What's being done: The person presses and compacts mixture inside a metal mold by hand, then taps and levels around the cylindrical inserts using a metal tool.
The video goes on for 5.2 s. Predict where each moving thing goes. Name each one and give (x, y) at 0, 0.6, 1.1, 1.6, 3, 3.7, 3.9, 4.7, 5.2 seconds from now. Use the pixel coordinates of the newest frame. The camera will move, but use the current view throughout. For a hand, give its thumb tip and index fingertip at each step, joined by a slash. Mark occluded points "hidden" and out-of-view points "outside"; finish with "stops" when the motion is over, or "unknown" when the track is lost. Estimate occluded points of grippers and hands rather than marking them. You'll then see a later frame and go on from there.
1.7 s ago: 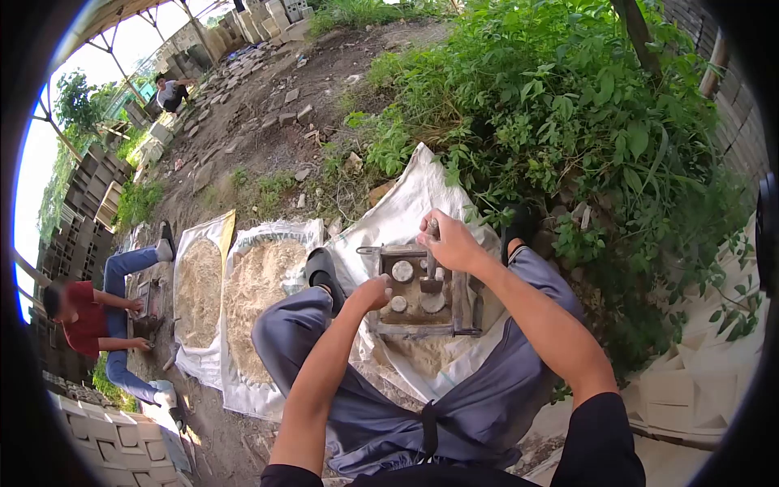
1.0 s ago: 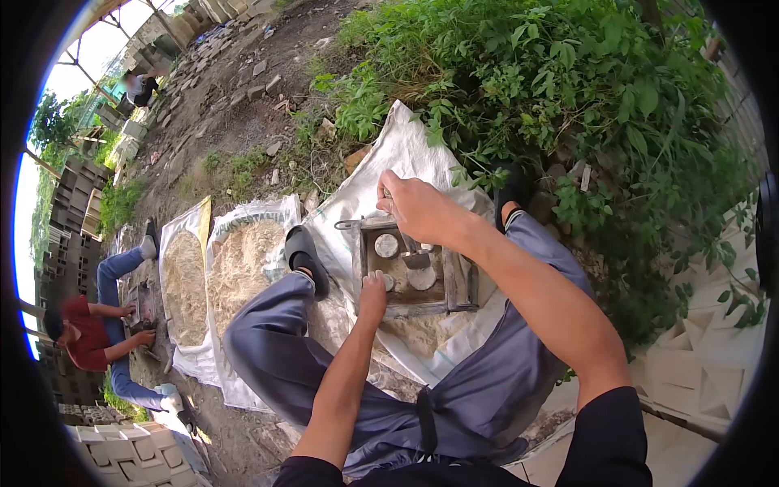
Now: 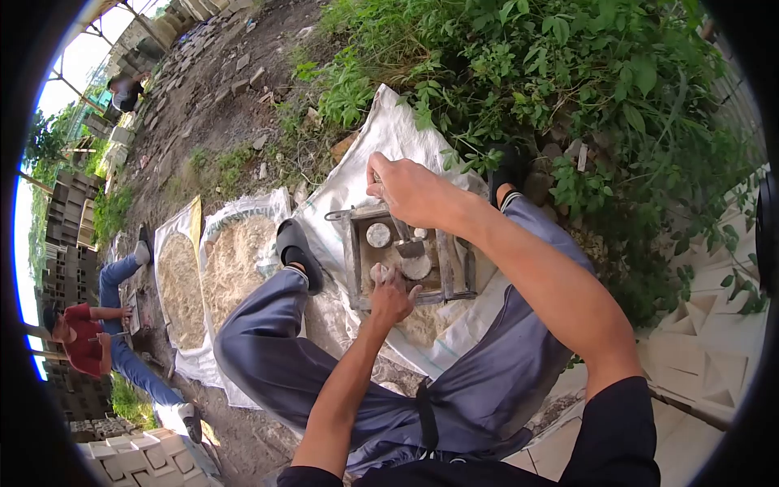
metal hammer-like tamping tool: (402, 229) (401, 227) (406, 227) (408, 225) (410, 221) (407, 217) stops
left hand: (419, 289)/(400, 271) (434, 290)/(409, 300) (442, 297)/(414, 298) (432, 310)/(413, 297) (421, 303)/(423, 295) (445, 308)/(432, 295) (448, 304)/(435, 294) (412, 311)/(395, 300) (402, 312)/(383, 302)
right hand: (378, 189)/(379, 179) (383, 186)/(383, 177) (390, 190)/(384, 179) (399, 186)/(388, 176) (397, 184)/(398, 177) (397, 182)/(397, 175) (399, 181)/(398, 175) (398, 181)/(402, 176) (398, 185)/(394, 179)

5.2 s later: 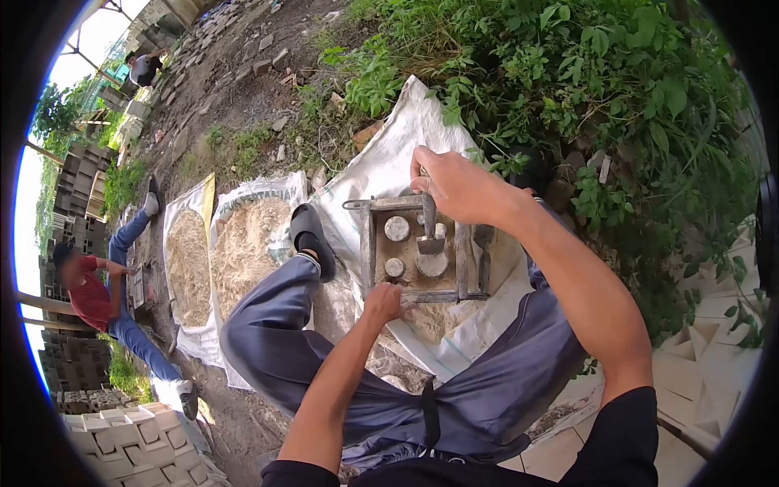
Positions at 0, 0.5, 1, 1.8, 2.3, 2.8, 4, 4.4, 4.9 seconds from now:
left hand: (414, 307)/(396, 296) (395, 303)/(383, 275) (397, 306)/(384, 274) (394, 297)/(392, 299) (403, 301)/(400, 299) (422, 304)/(415, 295) (465, 304)/(450, 299) (468, 303)/(444, 302) (447, 288)/(417, 300)

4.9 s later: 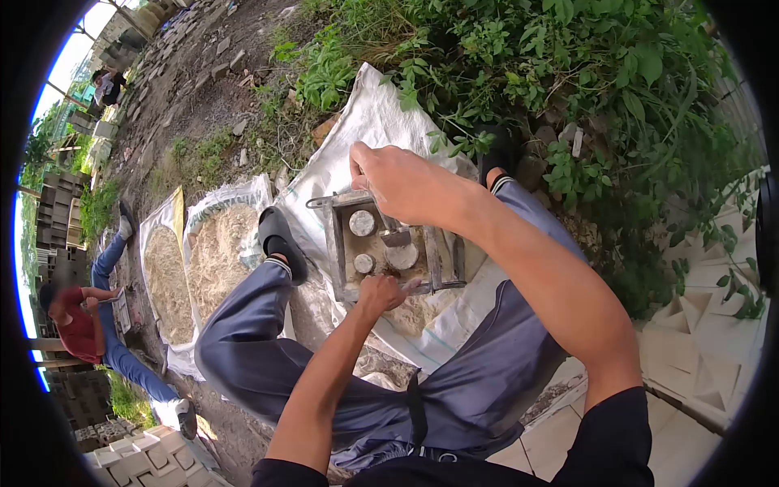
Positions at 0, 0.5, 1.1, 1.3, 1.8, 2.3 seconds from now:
metal hammer-like tamping tool: (388, 220) (388, 216) (385, 205) (383, 207) (373, 216) (377, 220)
left hand: (419, 281)/(391, 295) (440, 281)/(407, 291) (406, 282)/(383, 267) (416, 277)/(387, 273) (405, 275)/(385, 264) (391, 298)/(370, 291)
right hand: (376, 182)/(367, 172) (375, 176)/(371, 167) (372, 165)/(377, 157) (369, 169)/(374, 163) (357, 182)/(361, 169) (361, 179)/(359, 170)

